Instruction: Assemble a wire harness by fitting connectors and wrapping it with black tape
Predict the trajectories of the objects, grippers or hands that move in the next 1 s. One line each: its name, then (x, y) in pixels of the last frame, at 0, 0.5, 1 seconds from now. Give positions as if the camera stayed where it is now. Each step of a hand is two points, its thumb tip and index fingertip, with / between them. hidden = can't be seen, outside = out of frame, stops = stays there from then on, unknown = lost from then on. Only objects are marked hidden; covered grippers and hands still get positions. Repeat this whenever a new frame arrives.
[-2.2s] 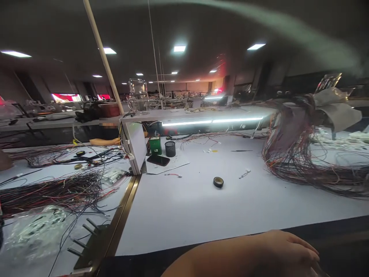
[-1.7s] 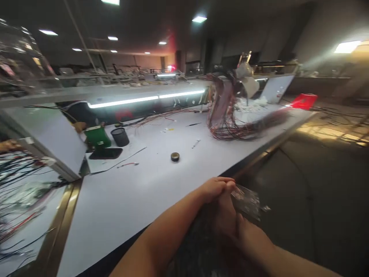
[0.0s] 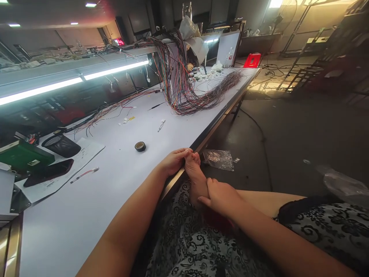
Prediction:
left hand: (191, 152)/(194, 154) (197, 155)/(191, 152) (193, 159)/(197, 151)

